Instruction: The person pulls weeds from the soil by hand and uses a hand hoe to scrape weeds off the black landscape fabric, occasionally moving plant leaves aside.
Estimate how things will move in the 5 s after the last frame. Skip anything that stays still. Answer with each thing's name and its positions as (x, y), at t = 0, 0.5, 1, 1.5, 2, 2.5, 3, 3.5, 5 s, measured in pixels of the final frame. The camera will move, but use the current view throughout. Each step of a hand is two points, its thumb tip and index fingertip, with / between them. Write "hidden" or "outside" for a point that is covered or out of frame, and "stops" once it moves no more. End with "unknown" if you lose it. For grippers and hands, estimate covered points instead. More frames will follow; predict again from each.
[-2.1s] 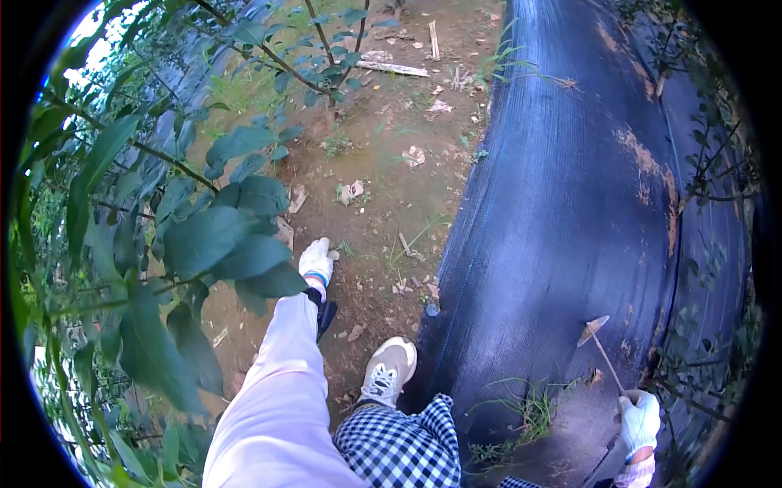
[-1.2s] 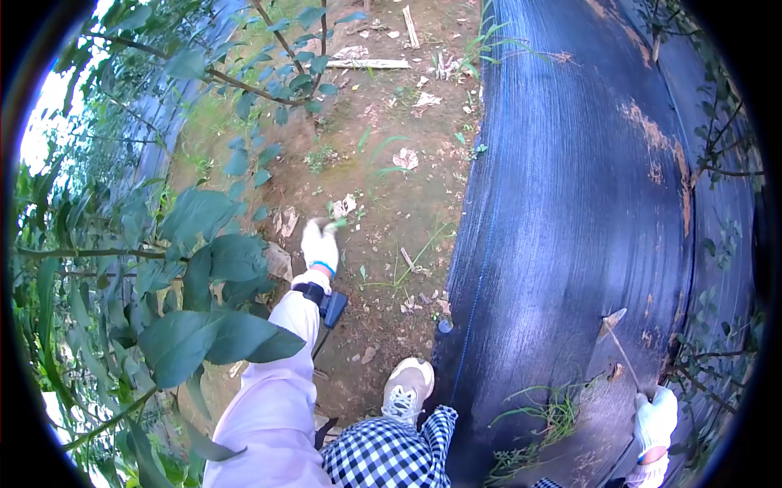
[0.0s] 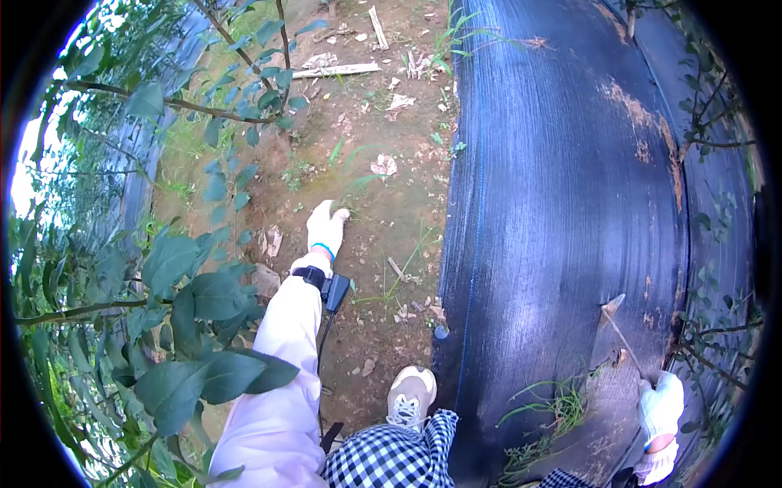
small hand hoe: (624, 343) (626, 342) (626, 346) (627, 349) (628, 347) (629, 348) (631, 350) (635, 346) (597, 111)
bunch of thin grass weeds: (338, 211) (355, 210) (392, 183) (386, 223) (384, 263) (448, 263) (526, 392) (526, 392) hidden
left hand: (347, 215)/(337, 203) (354, 225)/(348, 209) (374, 198)/(369, 185) (387, 241)/(385, 225) (391, 277)/(394, 260) (423, 287)/(418, 273) (411, 323)/(407, 300) (429, 327)/(435, 317) (446, 165)/(442, 153)
right hand: (648, 383)/(651, 380) (649, 384)/(653, 379) (647, 384)/(650, 381) (647, 385)/(649, 382) (650, 382)/(652, 380) (649, 383)/(651, 380) (650, 383)/(652, 381) (653, 382)/(654, 380) (626, 145)/(628, 154)

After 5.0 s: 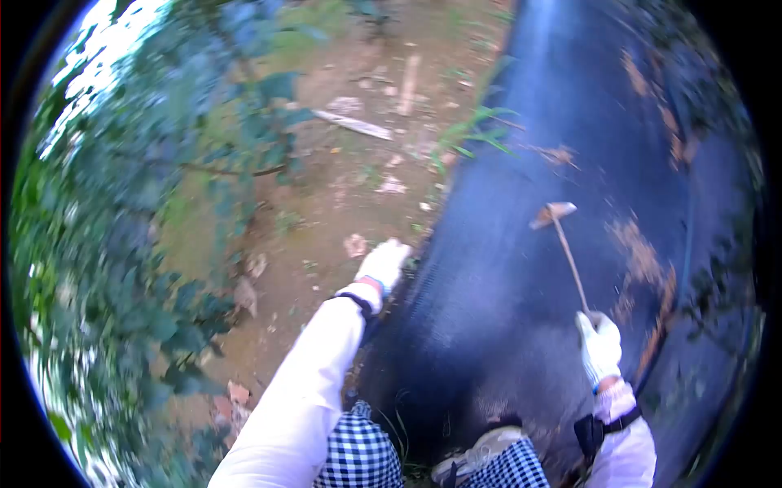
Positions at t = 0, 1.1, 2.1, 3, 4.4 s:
small hand hoe: (573, 267) (558, 256) (556, 256) (556, 253) (550, 250)
left hand: (404, 266)/(407, 251) (251, 252)/(244, 252) (276, 249)/(274, 238) (264, 258)/(263, 255) (344, 145)/(338, 143)
right hand: (582, 316)/(584, 323) (537, 294)/(533, 311) (529, 290)/(527, 311) (532, 292)/(526, 310) (525, 288)/(524, 306)

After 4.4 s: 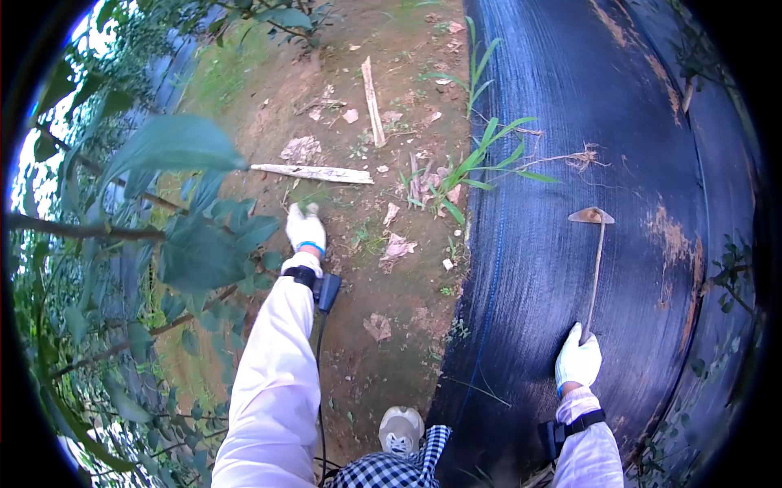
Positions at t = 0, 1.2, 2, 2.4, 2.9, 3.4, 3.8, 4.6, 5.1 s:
small hand hoe: (596, 276) (594, 278) (592, 297) (592, 297) (591, 288) (593, 288) (593, 289) (687, 285) (703, 358)
bunch of long leafy grass weeds: (474, 165) (474, 165) (474, 165) (462, 165) (326, 139) (335, 144) (402, 236) (597, 318) (597, 318)
left hand: (318, 206)/(309, 203) (305, 200)/(302, 196) (361, 227)/(355, 213) (427, 215)/(422, 189) (356, 181)/(354, 173) (355, 190)/(356, 186) (378, 252)/(376, 236) (434, 286)/(429, 254) (430, 248)/(427, 235)
right hand: (579, 325)/(578, 338) (578, 325)/(577, 340) outside (440, 455)/(455, 404) (566, 358)/(587, 353) (571, 352)/(581, 354) (571, 352)/(582, 354) (674, 363)/(681, 353) (692, 431)/(699, 427)

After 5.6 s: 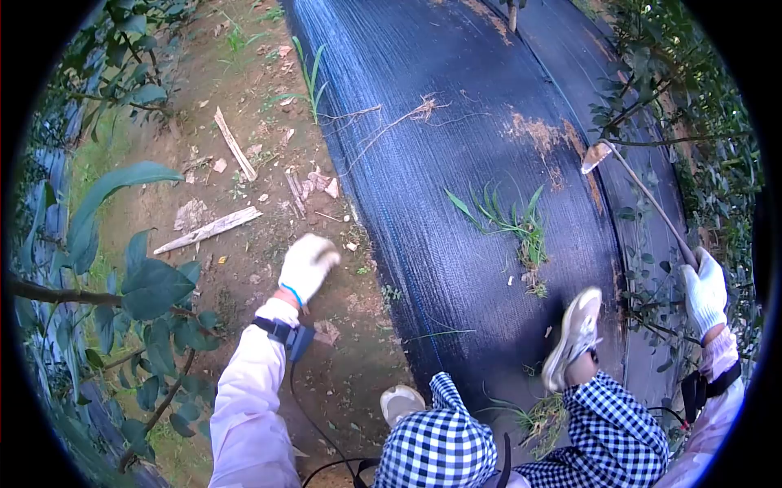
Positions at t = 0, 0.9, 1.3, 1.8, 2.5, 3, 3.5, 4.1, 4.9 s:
small hand hoe: (654, 204) (455, 87) (450, 58) (435, 40) (445, 16) (429, 3) (442, 8) (433, 9) (439, 11)
narrow-bladed grass weed: (310, 83) (310, 83) (310, 83) (310, 83) (286, 112) (241, 167) (263, 169) (308, 116) (440, 76)
left hand: (337, 259)/(332, 252) (371, 316)/(371, 308) (380, 311)/(377, 302) (340, 79)/(293, 76) (309, 122)/(308, 125) (254, 187)/(240, 191) (280, 169)/(268, 179) (303, 123)/(293, 121) (350, 67)/(340, 72)
right hand: (686, 265)/(692, 265) (503, 117)/(512, 118) (490, 85)/(498, 88) (454, 51)/(467, 66) (469, 6)/(484, 17) outside outside outside outside

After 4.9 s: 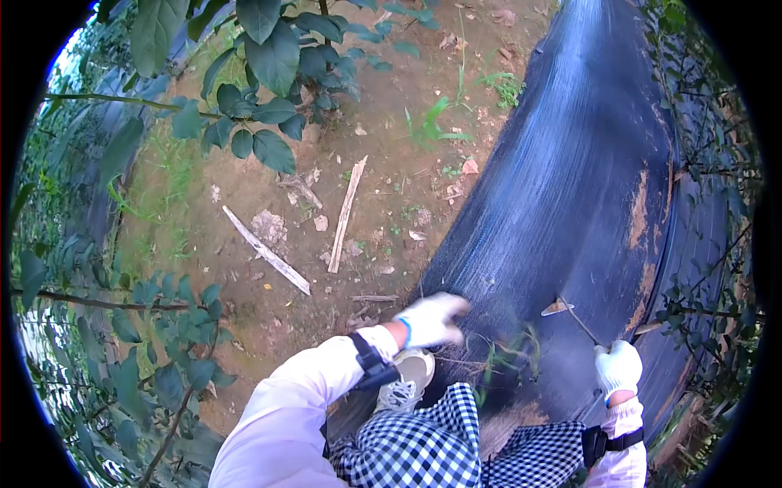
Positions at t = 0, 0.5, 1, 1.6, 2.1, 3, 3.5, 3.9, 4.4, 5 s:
broad-bladed grass tuft: (431, 124) (431, 124) (431, 124) (431, 124) (431, 124) (413, 110) (421, 159) (438, 187) (410, 202) (441, 203)
left hand: (456, 327)/(456, 304) (343, 234)/(336, 230) (283, 208)/(277, 204) (299, 219)/(292, 211) (276, 182)/(274, 179) (410, 142)/(407, 137) (397, 191)/(396, 179) (403, 206)/(402, 195) (381, 227)/(379, 212) (411, 214)/(407, 197)

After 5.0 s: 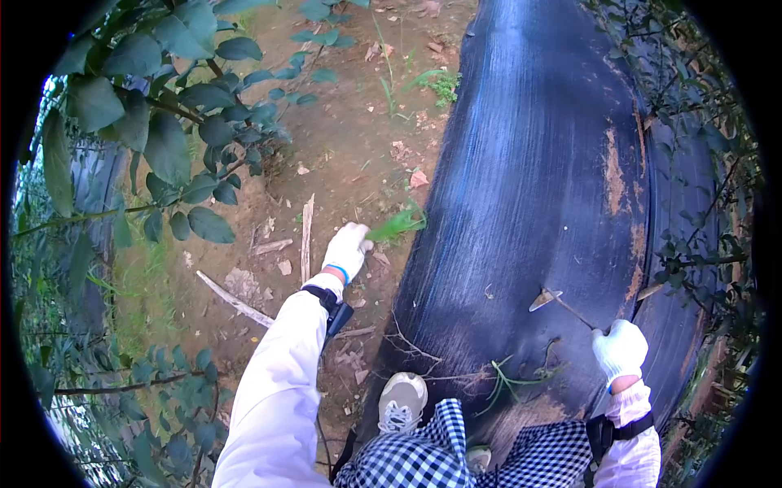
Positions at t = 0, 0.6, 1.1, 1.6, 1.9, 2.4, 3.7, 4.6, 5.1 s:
small hand hoe: (575, 314) (574, 310) (574, 308) (599, 245) (576, 214) (576, 206) (574, 194) (620, 157) (601, 126)
broad-bladed grass tuft: (395, 226) (398, 176) (502, 247) (549, 289) (549, 289) (549, 289) (549, 289) (549, 289) hidden
left hand: (368, 243)/(360, 227) (388, 199)/(382, 181) (463, 275)/(471, 242) (394, 174)/(390, 166) (397, 169)/(393, 162) (351, 171)/(345, 168) (358, 286)/(353, 275) (384, 171)/(368, 167) (396, 121)/(389, 115)
right hand: (602, 332)/(611, 339) (600, 330)/(611, 338) (602, 325)/(613, 332) (631, 275)/(640, 285) (608, 233)/(620, 242) (613, 220)/(625, 227) (615, 199)/(627, 202) (641, 164)/(646, 173) (629, 134)/(639, 144)

